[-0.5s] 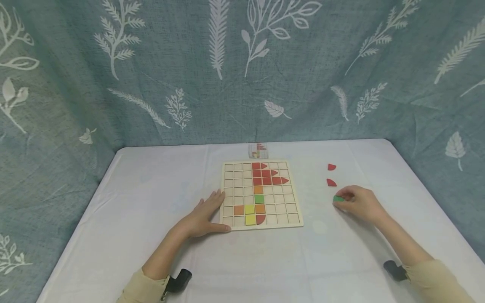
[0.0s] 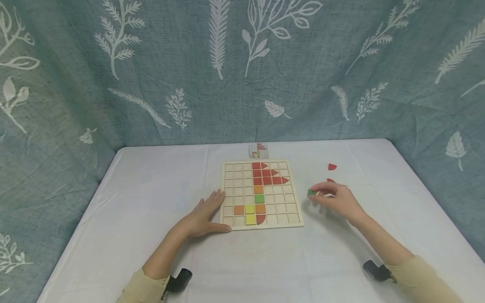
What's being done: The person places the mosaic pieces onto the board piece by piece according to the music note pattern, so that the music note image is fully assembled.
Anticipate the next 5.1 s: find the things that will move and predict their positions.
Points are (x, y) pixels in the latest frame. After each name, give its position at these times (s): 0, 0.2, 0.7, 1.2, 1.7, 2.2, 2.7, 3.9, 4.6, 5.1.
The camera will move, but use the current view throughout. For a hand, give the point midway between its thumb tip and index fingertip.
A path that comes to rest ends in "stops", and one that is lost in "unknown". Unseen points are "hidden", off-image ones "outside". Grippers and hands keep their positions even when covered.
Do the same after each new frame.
green quarter-circle tile: (311, 193) (294, 195) (256, 212) (239, 219) stops
right hand: (298, 193) (282, 195) (243, 213) (228, 219) (231, 219) (229, 218) (228, 219) (228, 219) (229, 218) (232, 218)

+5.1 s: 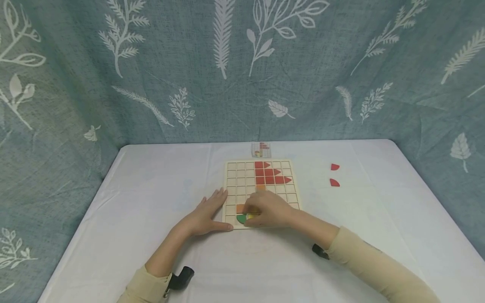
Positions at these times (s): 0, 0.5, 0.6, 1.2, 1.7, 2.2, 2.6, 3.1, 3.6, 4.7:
red quarter-circle tile: (334, 183) (334, 183) (334, 183) (334, 183) (334, 183) (334, 183) (334, 183) (334, 182) (314, 178) (252, 197)
right hand: (234, 218) (234, 217) (234, 217) (234, 217) (234, 217) (276, 181) (320, 180) (320, 181) (301, 178) (241, 197)

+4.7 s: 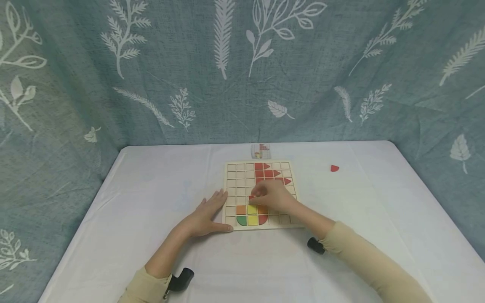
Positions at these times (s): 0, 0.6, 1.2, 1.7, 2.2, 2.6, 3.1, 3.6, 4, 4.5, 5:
red quarter-circle tile: (334, 168) (334, 168) (334, 168) (334, 168) (328, 170) (324, 172) (322, 172) (297, 167) (256, 191) (241, 198) (242, 200)
right hand: (241, 198) (242, 198) (282, 176) (328, 168) (321, 172) (317, 173) (314, 172) (288, 169) (247, 191) (233, 197) (233, 199)

